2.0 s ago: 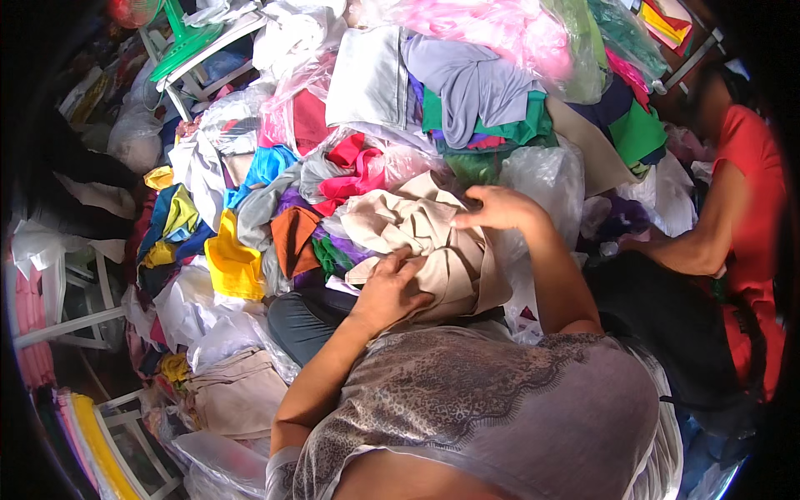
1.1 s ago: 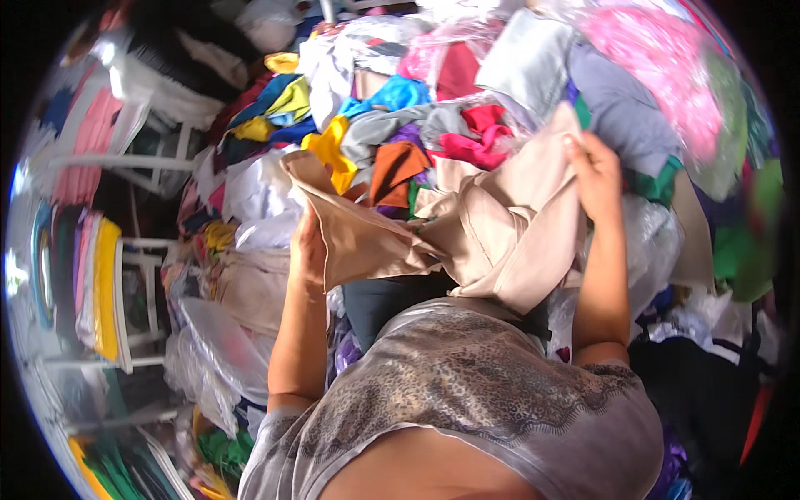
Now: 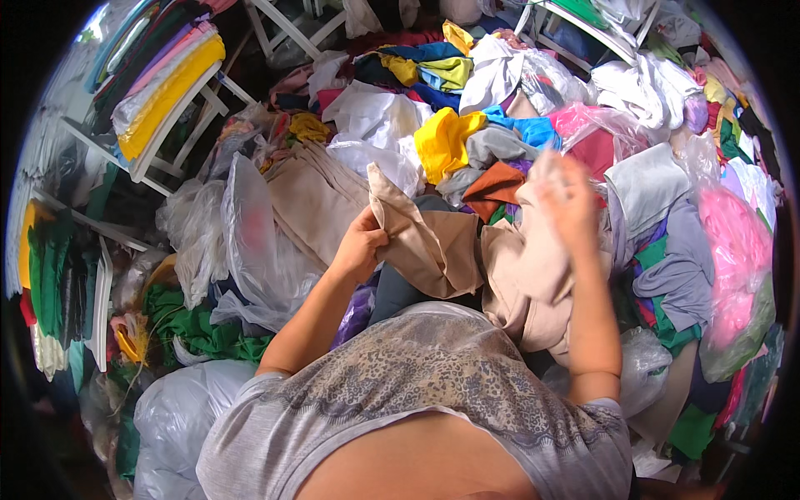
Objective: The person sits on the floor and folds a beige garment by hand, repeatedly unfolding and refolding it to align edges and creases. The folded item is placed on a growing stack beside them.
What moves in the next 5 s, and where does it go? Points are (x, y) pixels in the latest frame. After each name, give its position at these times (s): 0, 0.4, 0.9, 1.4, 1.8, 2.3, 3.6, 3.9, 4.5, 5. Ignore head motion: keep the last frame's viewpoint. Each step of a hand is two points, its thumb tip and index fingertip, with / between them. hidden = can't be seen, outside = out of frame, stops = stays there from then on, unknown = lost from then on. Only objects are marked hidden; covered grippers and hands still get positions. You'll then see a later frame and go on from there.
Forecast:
beige cloth napkin: (425, 244) (426, 245) (431, 194) (416, 224) (417, 232) stops
beige cloth napkin: (540, 240) (525, 216) (525, 216) (513, 223) (515, 207) (552, 244) (560, 238) (551, 225) (475, 138) (429, 104)
left hand: (387, 244)/(400, 206) (393, 230)/(397, 196) (379, 217)/(392, 204) (362, 232)/(362, 223) (383, 228)/(376, 199) (526, 184)/(545, 163) (481, 68)/(467, 63) (470, 62)/(461, 72) (392, 63)/(396, 62) (323, 77)/(323, 81)
right hand: (537, 182)/(554, 156) (454, 225)/(451, 225) (504, 113)/(495, 115) (510, 262)/(509, 238) (525, 211)/(526, 213) (547, 195)/(555, 181) (570, 220)/(591, 184) (598, 193)/(609, 166) (579, 120)/(574, 115) (561, 134)/(553, 129)

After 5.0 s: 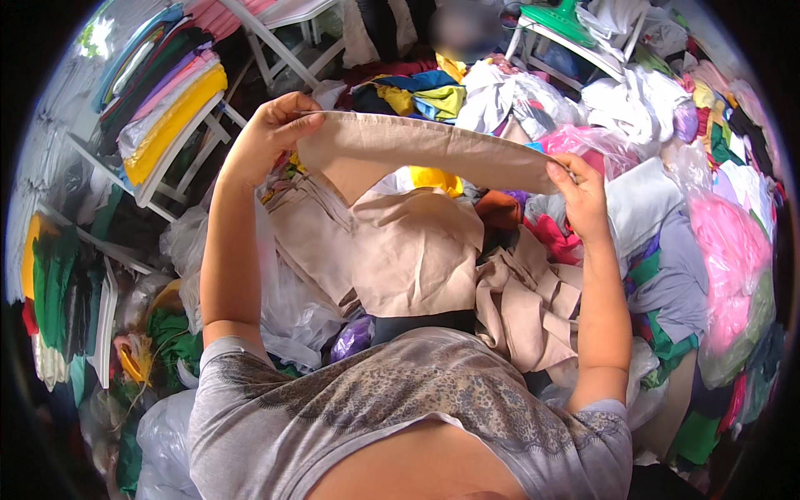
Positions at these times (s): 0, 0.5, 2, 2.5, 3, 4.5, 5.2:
beige cloth napkin: (419, 147) (408, 217) (430, 257) stops
left hand: (321, 117)/(321, 120) (291, 146)/(291, 151) (437, 259)/(433, 241) (476, 481)/(530, 460) (519, 466)/(537, 475) (476, 462)/(504, 466) (454, 473)/(495, 486)
right hand: (549, 163)/(541, 158) (530, 141)/(527, 141) (486, 289)/(489, 282) (485, 284)/(485, 280) (482, 278)/(484, 273) (488, 277)/(491, 279) (490, 275)/(491, 276)

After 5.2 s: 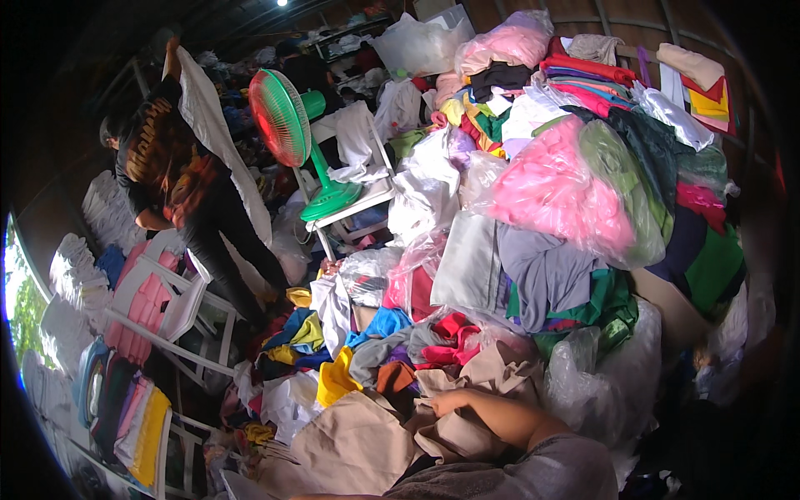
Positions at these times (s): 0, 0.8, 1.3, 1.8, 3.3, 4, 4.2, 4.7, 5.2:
beige cloth napkin: (459, 434) (402, 385) (368, 374) (370, 364) (353, 443) (360, 453) stops
beige cloth napkin: hidden hidden hidden hidden hidden (443, 425) (431, 416) (413, 408) (338, 355)
left hand: outside (370, 398)/(345, 356) (358, 365)/(362, 373) (378, 410)/(375, 385) (271, 433)/(261, 430) (391, 459)/(374, 441) (391, 451)/(373, 434) (379, 384)/(383, 377) (255, 323)/(259, 319)
right hand: (438, 416)/(441, 416) (400, 308)/(398, 307) (390, 277)/(384, 277) (377, 285)/(364, 286) (362, 373)/(347, 360) (443, 401)/(437, 400) (433, 380)/(428, 378) (419, 379)/(414, 374) (385, 334)/(369, 313)

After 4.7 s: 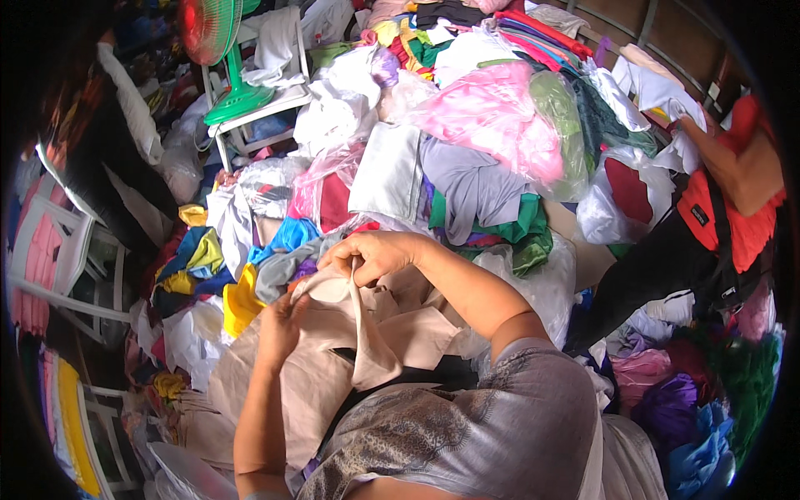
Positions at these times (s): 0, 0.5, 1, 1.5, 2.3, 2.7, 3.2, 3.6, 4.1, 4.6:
beige cloth napkin: (350, 322) (262, 266) (176, 301) (187, 334) (254, 387) stops
beige cloth napkin: hidden (392, 333) (392, 333) (392, 333) (384, 337) (388, 331) (366, 341) (363, 339) (346, 325) (367, 345)
left hand: (303, 299)/(306, 291) (162, 233)/(165, 228) (98, 295)/(101, 297) (106, 329)/(109, 322) (278, 461)/(276, 457) (327, 406)/(321, 391) (339, 316)/(363, 310) (367, 346)/(363, 313) (325, 310)/(323, 296) (325, 285)/(330, 287)
right hand: (357, 287)/(351, 282) (318, 235)/(297, 212) (247, 235)/(248, 224) (236, 246)/(235, 239) (373, 336)/(358, 319) (399, 327)/(397, 320) (404, 336)/(402, 334) (356, 284)/(355, 278) (361, 290)/(354, 285) (375, 346)/(369, 341)

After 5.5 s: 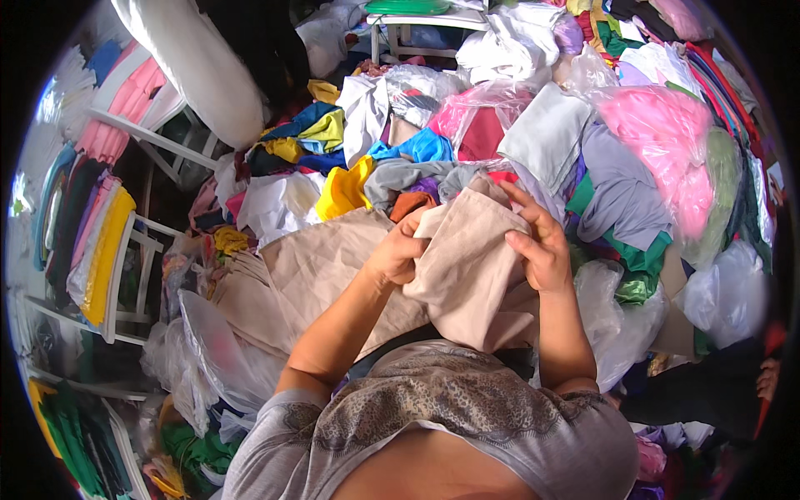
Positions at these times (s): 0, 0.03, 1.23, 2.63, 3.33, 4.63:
beige cloth napkin: (465, 262) (465, 262) (454, 269) (372, 280) (435, 238) (433, 251)
left hand: (435, 251)/(457, 213) (430, 255)/(453, 214) (439, 190)/(440, 179) (378, 125)/(392, 67) (387, 228)/(397, 214) (375, 171)/(398, 156)
right hand: (507, 241)/(512, 232) (508, 233)/(512, 225) (499, 215)/(503, 208) (416, 155)/(401, 147) (451, 138)/(444, 131) (433, 165)/(426, 165)

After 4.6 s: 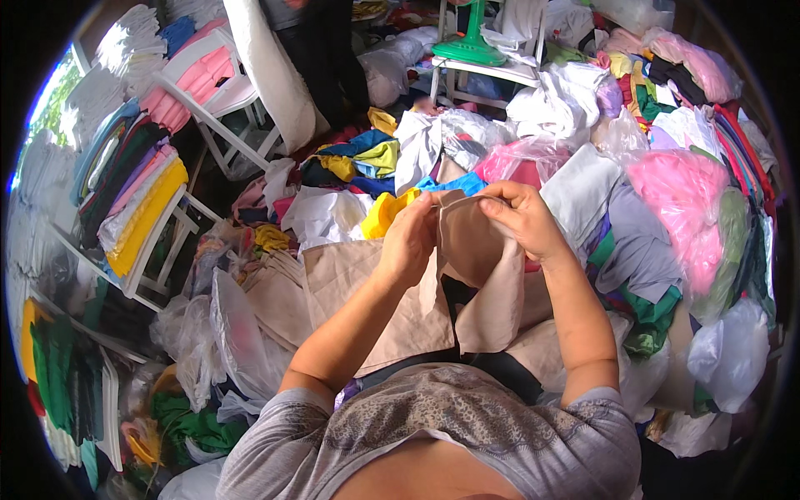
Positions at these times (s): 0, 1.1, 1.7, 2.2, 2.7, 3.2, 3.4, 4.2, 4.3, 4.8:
beige cloth napkin: (481, 262) (389, 240) (329, 271) (369, 298) (378, 298) (378, 298) (378, 298) (378, 298) (378, 298) hidden
beige cloth napkin: hidden (515, 306) (515, 306) (515, 306) (521, 307) (513, 296) (500, 281) (337, 292) (321, 288) (370, 309)
left hand: (434, 200)/(454, 192) (341, 126)/(335, 118) (205, 225)/(205, 208) (293, 235)/(279, 225) (407, 311)/(405, 288) (481, 283)/(495, 247) (495, 251)/(518, 207) (253, 296)/(244, 245) (230, 273)/(216, 221) (305, 250)/(288, 233)
right hand: (482, 204)/(475, 203) (484, 223)/(472, 200) (489, 218)/(488, 201) (423, 206)/(423, 194) (552, 291)/(558, 279) (541, 249)/(544, 253) (510, 245)/(516, 244) (514, 276)/(513, 266) (499, 250)/(500, 239) (435, 211)/(434, 195)

